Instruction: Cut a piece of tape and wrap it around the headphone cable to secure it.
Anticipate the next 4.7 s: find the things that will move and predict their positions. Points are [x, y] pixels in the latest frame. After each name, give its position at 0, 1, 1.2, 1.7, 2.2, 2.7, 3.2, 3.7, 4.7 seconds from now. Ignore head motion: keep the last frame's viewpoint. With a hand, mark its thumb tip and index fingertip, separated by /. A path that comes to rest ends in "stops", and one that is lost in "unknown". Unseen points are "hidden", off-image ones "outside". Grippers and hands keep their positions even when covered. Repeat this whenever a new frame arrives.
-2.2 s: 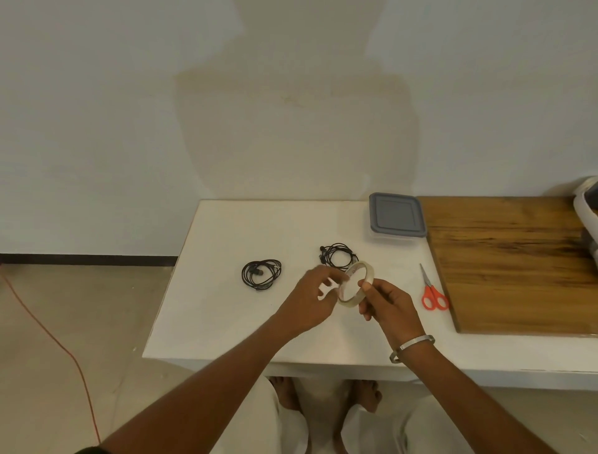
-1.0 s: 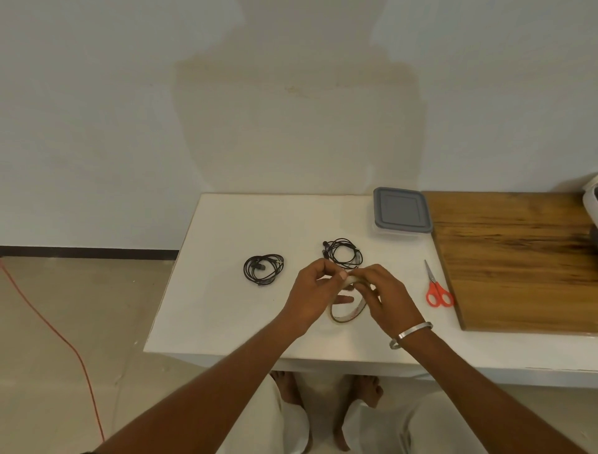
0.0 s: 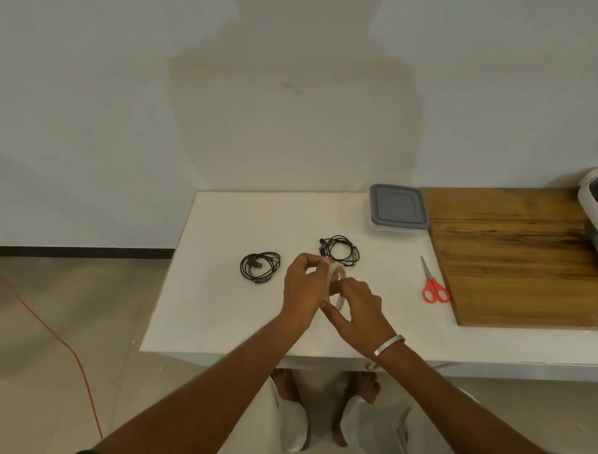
roll of clear tape: [335, 286] [334, 288] [336, 292] [340, 294] [340, 298] [340, 301] [341, 303] stops
left hand: [326, 259]/[328, 261] [315, 253]/[322, 256] [310, 267]/[321, 262] [326, 270]/[323, 264] [322, 261]/[320, 259] [328, 270]/[324, 260] [331, 282]/[323, 266] [331, 283]/[325, 265] [334, 287]/[337, 267]
right hand: [320, 300]/[325, 294] [352, 291]/[347, 288] [353, 296]/[348, 294] [340, 312]/[343, 309] [338, 327]/[348, 320] [340, 330]/[348, 323] [341, 332]/[349, 323] [340, 332]/[347, 323] [341, 336]/[348, 329]

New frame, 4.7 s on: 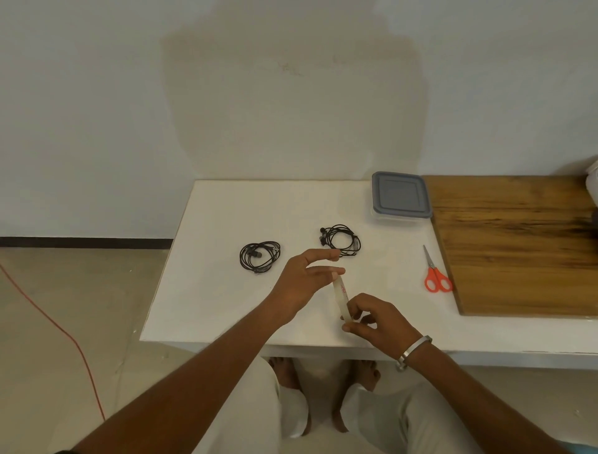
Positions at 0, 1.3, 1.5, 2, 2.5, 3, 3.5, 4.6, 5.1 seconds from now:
roll of clear tape: [342, 297] [350, 304] [351, 303] [353, 302] [355, 307] [358, 304] [355, 308] [350, 313] [346, 314]
red-handled scissors: [434, 272] [428, 271] [427, 271] [418, 273] [415, 276] [398, 284] [384, 290] hidden hidden
left hand: [335, 276]/[339, 256] [351, 277]/[355, 254] [353, 276]/[358, 252] [357, 277]/[359, 251] [364, 280]/[369, 258] [362, 276]/[369, 253] [360, 282]/[370, 259] [361, 287]/[374, 265] [357, 288]/[372, 265]
right hand: [342, 326]/[349, 319] [419, 275]/[440, 272] [418, 275]/[434, 275] [422, 275]/[436, 282] [415, 278]/[437, 292] [404, 301]/[408, 307] [389, 305]/[407, 317] unknown

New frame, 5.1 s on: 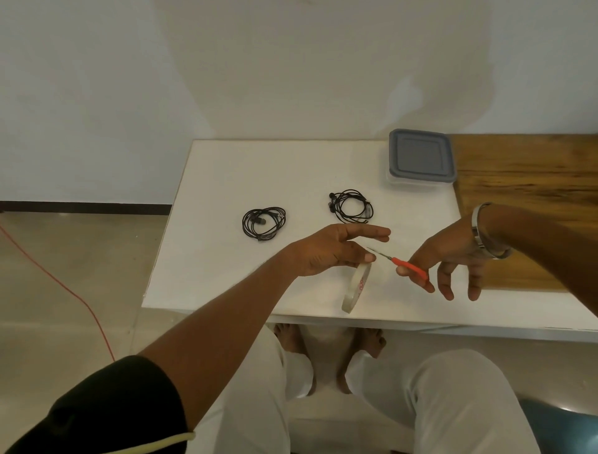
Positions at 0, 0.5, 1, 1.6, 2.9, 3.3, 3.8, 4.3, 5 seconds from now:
roll of clear tape: [356, 286] [356, 290] [354, 290] [358, 286] [378, 270] [374, 273] [378, 281] stops
red-handled scissors: hidden [390, 261] [394, 262] [431, 242] [423, 241] stops
piece of clear tape: hidden hidden hidden hidden hidden hidden [363, 223] [366, 217] [356, 210]
left hand: [369, 259]/[386, 234] [371, 262]/[388, 239] [369, 261]/[384, 234] [370, 258]/[383, 229] [366, 246]/[373, 219] [356, 261]/[370, 235] [339, 245]/[359, 220] [347, 236]/[365, 209] [337, 235]/[355, 204]

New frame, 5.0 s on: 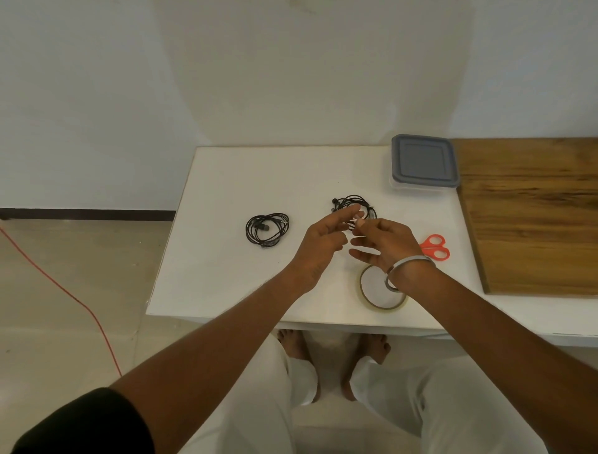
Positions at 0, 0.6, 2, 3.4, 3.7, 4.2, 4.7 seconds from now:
coiled black earphones: [354, 211] [354, 211] [360, 210] [359, 222] [363, 228] stops
piece of clear tape: [360, 216] [370, 218] [407, 218] [362, 214] [365, 217] [371, 216] [368, 220]
left hand: [341, 241]/[358, 210] [341, 247]/[356, 212] [368, 227]/[358, 214] [352, 210]/[358, 213] [357, 217]/[365, 218] [364, 216]/[370, 219] [361, 219]/[362, 229]
right hand: [359, 220]/[355, 225] [378, 215]/[372, 221] [408, 221]/[407, 223] [369, 224]/[366, 226] [363, 227]/[359, 228] stops

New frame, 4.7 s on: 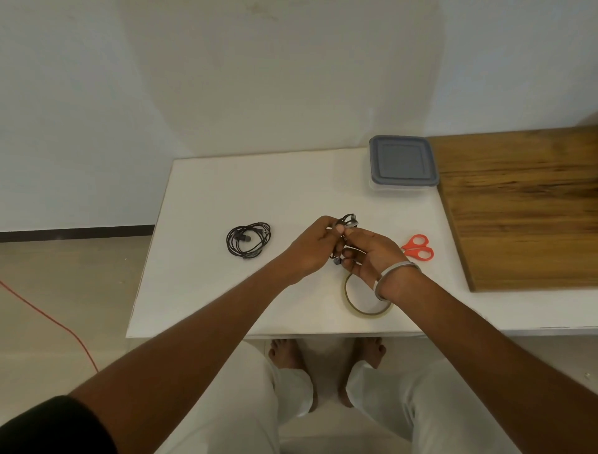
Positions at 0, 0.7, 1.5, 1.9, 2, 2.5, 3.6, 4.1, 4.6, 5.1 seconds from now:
coiled black earphones: [344, 238] [336, 246] [330, 254] [335, 253] [335, 253] [338, 247] [324, 225] stops
left hand: [341, 225]/[344, 234] [335, 229]/[332, 233] [334, 229]/[332, 235] [336, 233]/[336, 238] [337, 235]/[336, 238] [338, 225]/[327, 220] [310, 220]/[307, 215] [276, 219]/[270, 214] [241, 268]/[241, 254] [231, 251]/[244, 247]
right hand: [346, 231]/[339, 233] [339, 232]/[348, 229] [337, 231]/[334, 228] [341, 226]/[339, 225] [341, 226]/[339, 227] [341, 218]/[341, 225] [337, 219]/[336, 211] [326, 203]/[338, 193] [274, 228]/[271, 223] [259, 253]/[259, 241]

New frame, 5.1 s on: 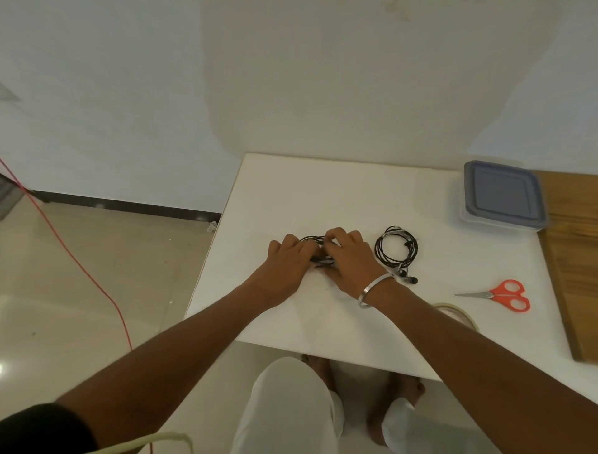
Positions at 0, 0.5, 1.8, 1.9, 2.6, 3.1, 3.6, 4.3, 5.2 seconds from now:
roll of clear tape: [450, 329] [450, 329] [450, 329] [450, 329] [450, 329] [448, 332] [450, 305] [440, 315] [450, 336]
coiled black earphones: [316, 252] [311, 256] [328, 271] [326, 271] [335, 279] stops
left hand: [296, 259]/[311, 258] [310, 274]/[307, 265] [315, 254]/[320, 258] [313, 258]/[311, 259] [324, 251]/[317, 237] [401, 302]/[413, 291] [457, 307]/[439, 274] [426, 280]/[433, 280] [443, 302]/[446, 280]
right hand: [324, 267]/[325, 253] [332, 270]/[330, 266] [346, 259]/[337, 264] [344, 261]/[339, 266] [408, 279]/[406, 280] [442, 355]/[438, 345] [459, 339]/[461, 331] [456, 353]/[463, 346] [449, 321]/[449, 323]

